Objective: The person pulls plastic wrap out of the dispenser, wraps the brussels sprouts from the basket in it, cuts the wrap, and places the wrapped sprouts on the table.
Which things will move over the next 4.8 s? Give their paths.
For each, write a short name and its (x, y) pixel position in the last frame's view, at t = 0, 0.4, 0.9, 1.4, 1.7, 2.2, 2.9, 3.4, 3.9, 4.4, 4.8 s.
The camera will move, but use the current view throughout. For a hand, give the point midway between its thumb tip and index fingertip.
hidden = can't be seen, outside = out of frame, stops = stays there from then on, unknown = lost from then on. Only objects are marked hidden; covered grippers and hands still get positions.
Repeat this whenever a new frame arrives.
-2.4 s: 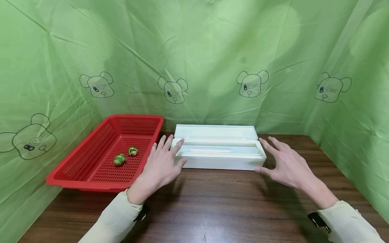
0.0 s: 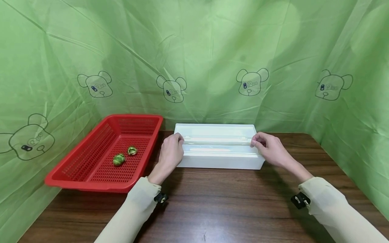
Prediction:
left hand: (181, 142) (179, 144) (180, 142) (179, 141) (179, 139) (180, 138) (178, 135) (178, 133) stops
right hand: (252, 143) (249, 146) (252, 145) (253, 145) (253, 144) (255, 141) (257, 139) (261, 135) (259, 142) (258, 138) (257, 135)

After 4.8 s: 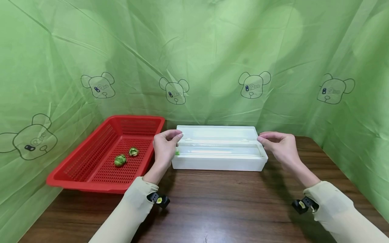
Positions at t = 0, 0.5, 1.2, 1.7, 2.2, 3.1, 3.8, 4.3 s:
clear plastic wrap sheet: (219, 144) (219, 142) (220, 139) (221, 137) (221, 135) (222, 130) (223, 126) (224, 125)
left hand: (180, 133) (180, 131) (179, 126) (178, 124) (178, 119) (177, 111) (176, 105) (176, 101)
right hand: (259, 138) (259, 134) (262, 128) (264, 126) (266, 121) (272, 114) (276, 108) (279, 105)

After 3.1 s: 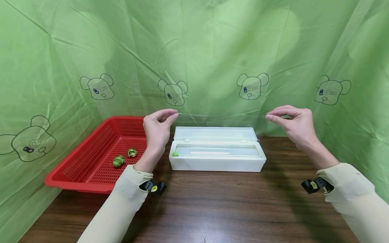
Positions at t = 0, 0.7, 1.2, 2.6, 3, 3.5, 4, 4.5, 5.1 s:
clear plastic wrap sheet: (220, 131) (221, 127) (222, 126) (224, 130) (225, 143) (223, 166) (222, 182) (221, 189) (221, 191)
left hand: (176, 112) (175, 106) (174, 102) (170, 111) (168, 132) (165, 172) (169, 204) (173, 219) (176, 225)
right hand: (269, 115) (273, 110) (277, 106) (292, 117) (299, 140) (301, 181) (290, 214) (278, 224) (273, 228)

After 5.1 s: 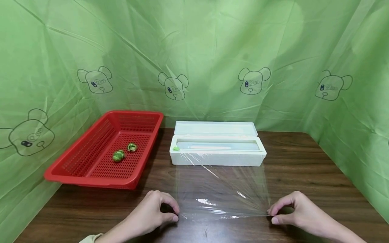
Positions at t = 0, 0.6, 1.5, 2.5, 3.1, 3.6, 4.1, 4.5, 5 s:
left hand: (178, 219) (180, 218) (183, 200) (180, 187) (180, 189) stops
right hand: (273, 222) (271, 222) (258, 199) (256, 192) (255, 189) (254, 186) stops

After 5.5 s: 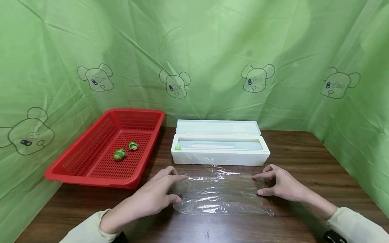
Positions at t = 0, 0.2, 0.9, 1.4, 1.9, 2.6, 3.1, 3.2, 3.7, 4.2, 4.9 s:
small brussels sprout: (134, 146) (134, 146) (134, 146) (134, 146) (134, 146) (135, 146) (137, 146) (137, 145) (138, 145) (141, 145) (140, 142)
left hand: (183, 190) (181, 184) (144, 130) (138, 129) (135, 136) (133, 143) (135, 146) (136, 146) (137, 147) (139, 146) (139, 142)

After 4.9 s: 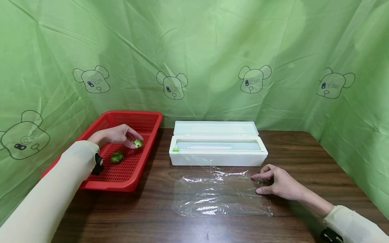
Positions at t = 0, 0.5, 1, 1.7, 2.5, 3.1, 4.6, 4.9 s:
clear plastic wrap sheet: (219, 188) (219, 188) (219, 188) (220, 188) (220, 188) (220, 189) (233, 189) (233, 189)
small brussels sprout: (138, 144) (137, 140) (136, 135) (140, 132) (159, 137) (181, 159) (218, 196) (220, 197)
left hand: (136, 144) (134, 140) (134, 137) (138, 133) (157, 140) (181, 162) (219, 200) (219, 201)

